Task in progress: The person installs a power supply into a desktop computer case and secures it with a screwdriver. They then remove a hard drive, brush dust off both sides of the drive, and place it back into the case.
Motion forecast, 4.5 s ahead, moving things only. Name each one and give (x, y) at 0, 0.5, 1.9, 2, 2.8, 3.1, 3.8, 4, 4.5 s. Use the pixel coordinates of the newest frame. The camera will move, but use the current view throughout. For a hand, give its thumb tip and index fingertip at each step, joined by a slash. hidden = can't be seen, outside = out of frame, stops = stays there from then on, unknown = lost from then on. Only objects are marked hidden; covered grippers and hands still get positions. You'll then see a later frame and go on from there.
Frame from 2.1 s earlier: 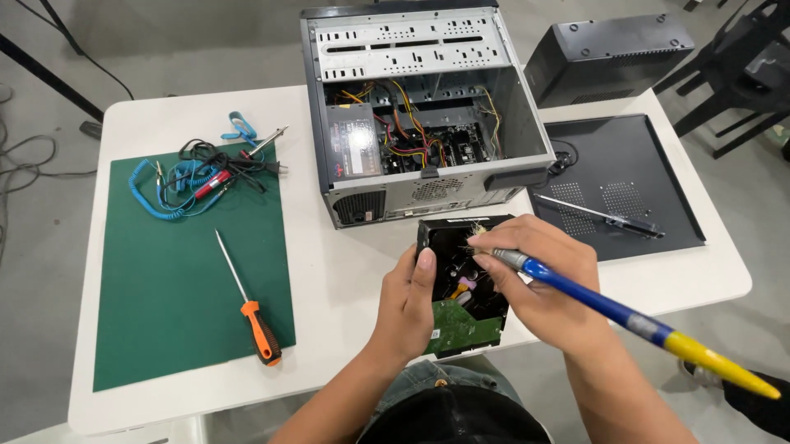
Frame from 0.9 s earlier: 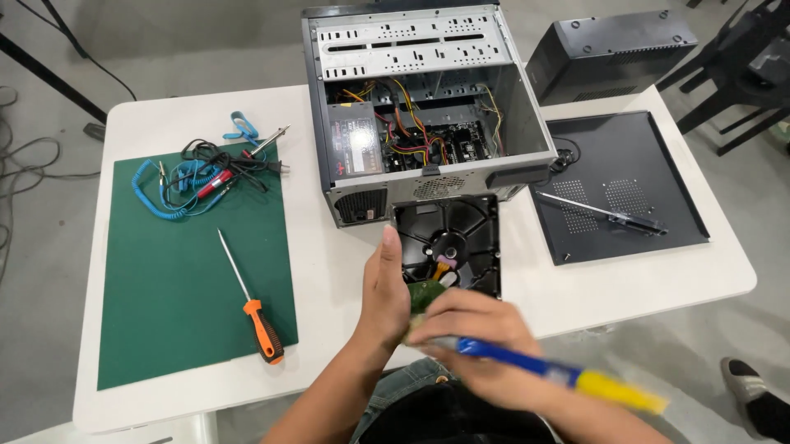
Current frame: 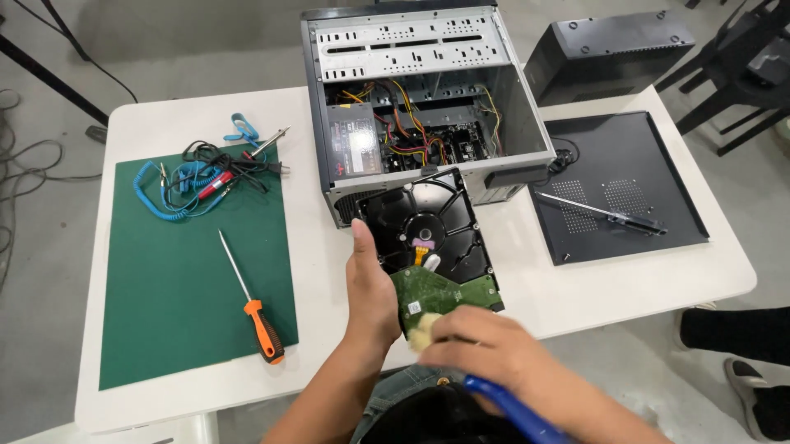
WD 500GB hard drive: (430, 253) (416, 259) (408, 251) (420, 256) (434, 260) (440, 266) (449, 288) (452, 277) (456, 279)
blue and yellow paintbrush: (512, 407) (524, 411) (598, 347) (606, 327) (533, 317) (536, 323) (559, 303) (512, 353) (505, 351)
left hand: (353, 224)/(393, 239) (339, 236)/(386, 237) (333, 238)/(367, 212) (350, 239)/(379, 230) (388, 239)/(409, 271) (394, 241)/(408, 274) (419, 258)/(424, 285) (419, 257)/(430, 275) (416, 251)/(419, 283)
right hand: (459, 362)/(428, 355) (452, 380)/(429, 371) (480, 286)/(491, 271) (491, 263)/(499, 251) (473, 288)/(477, 288) (473, 285)/(479, 286) (468, 247)/(466, 248) (439, 298)/(439, 289) (438, 293)/(438, 275)

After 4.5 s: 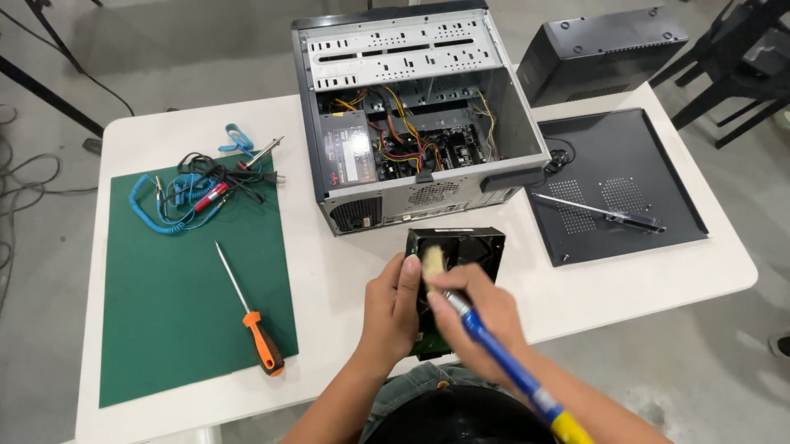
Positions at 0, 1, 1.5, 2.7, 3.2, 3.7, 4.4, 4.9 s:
WD 500GB hard drive: (452, 286) (436, 285) (423, 266) (418, 280) (435, 266) (419, 319) (430, 353) (360, 327)
blue and yellow paintbrush: (504, 358) (569, 318) (533, 311) (550, 275) (557, 332) (629, 359) (660, 289) (661, 300)
left hand: (411, 259)/(416, 291) (391, 262)/(416, 274) (380, 242)/(379, 282) (366, 254)/(369, 288) (437, 255)/(358, 216) (401, 393)/(452, 267) (393, 433)/(466, 309) (314, 356)/(440, 262)
right hand: (434, 301)/(434, 282) (482, 264)/(476, 260) (474, 263)/(474, 273) (478, 228)/(480, 221) (472, 260)/(462, 233) (491, 349)/(471, 315) (504, 327)/(515, 313) (495, 285)/(516, 255)

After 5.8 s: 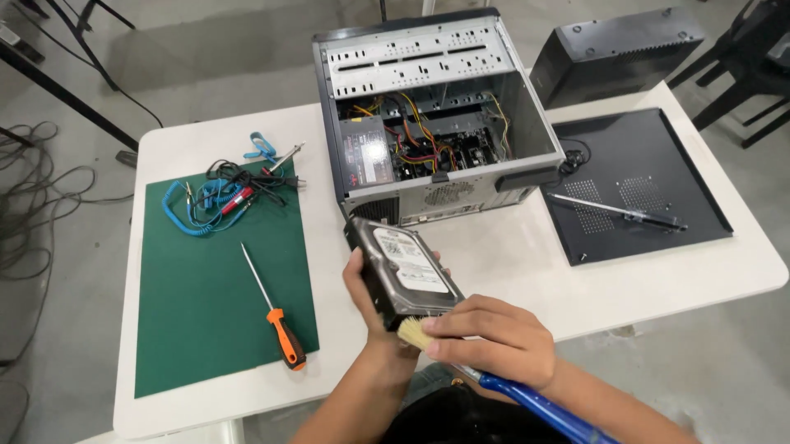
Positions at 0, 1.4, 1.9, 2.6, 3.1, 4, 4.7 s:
WD 500GB hard drive: (402, 271) (396, 262) (398, 263) (409, 265) (415, 264) (394, 271) (387, 334)
blue and yellow paintbrush: (525, 397) (518, 366) (516, 365) (507, 382) (511, 384) (563, 356) (566, 304)
left hand: (352, 254)/(415, 244) (344, 252)/(396, 238) (347, 257)/(405, 239) (359, 253)/(412, 243) (364, 251)/(421, 243) (338, 259)/(380, 242) (347, 320)/(390, 298)
right hand: (438, 358)/(430, 344) (449, 307)/(451, 315) (441, 308)/(435, 307) (437, 320)/(427, 314) (446, 321)/(433, 315) (478, 297)/(476, 291) (552, 329)/(564, 335)

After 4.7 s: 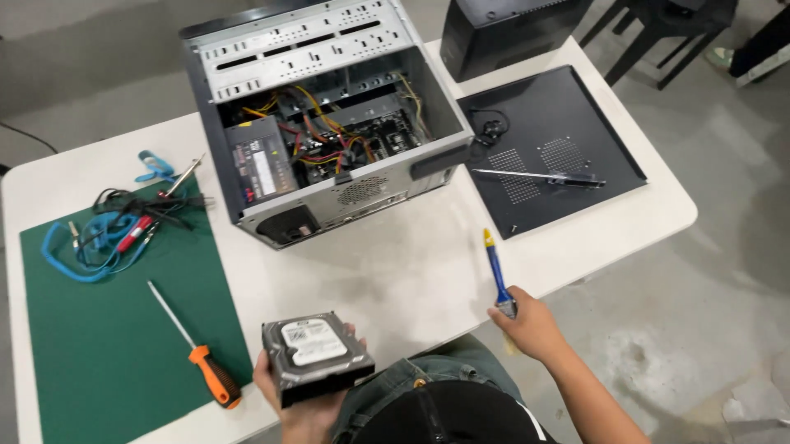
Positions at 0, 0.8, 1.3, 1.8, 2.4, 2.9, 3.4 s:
WD 500GB hard drive: (315, 354) (427, 270) (528, 234) (555, 141) (537, 83) (447, 84) (394, 95)
blue and yellow paintbrush: (499, 281) (470, 187) (470, 187) (470, 187) hidden hidden hidden
open desktop computer case: (327, 123) (327, 123) (328, 103) (323, 104) stops
left hand: (263, 351)/(317, 312) (414, 283)/(420, 257) (371, 179)/(357, 162) (369, 179)/(361, 169) (366, 108)/(363, 100) (391, 167)/(391, 171) (405, 176)/(392, 148)
right hand: (489, 308)/(502, 311) (485, 243)/(455, 240) (559, 253)/(541, 221) (581, 139)/(560, 156) (557, 79)/(548, 88) (464, 72)/(453, 75) (393, 90)/(410, 88)

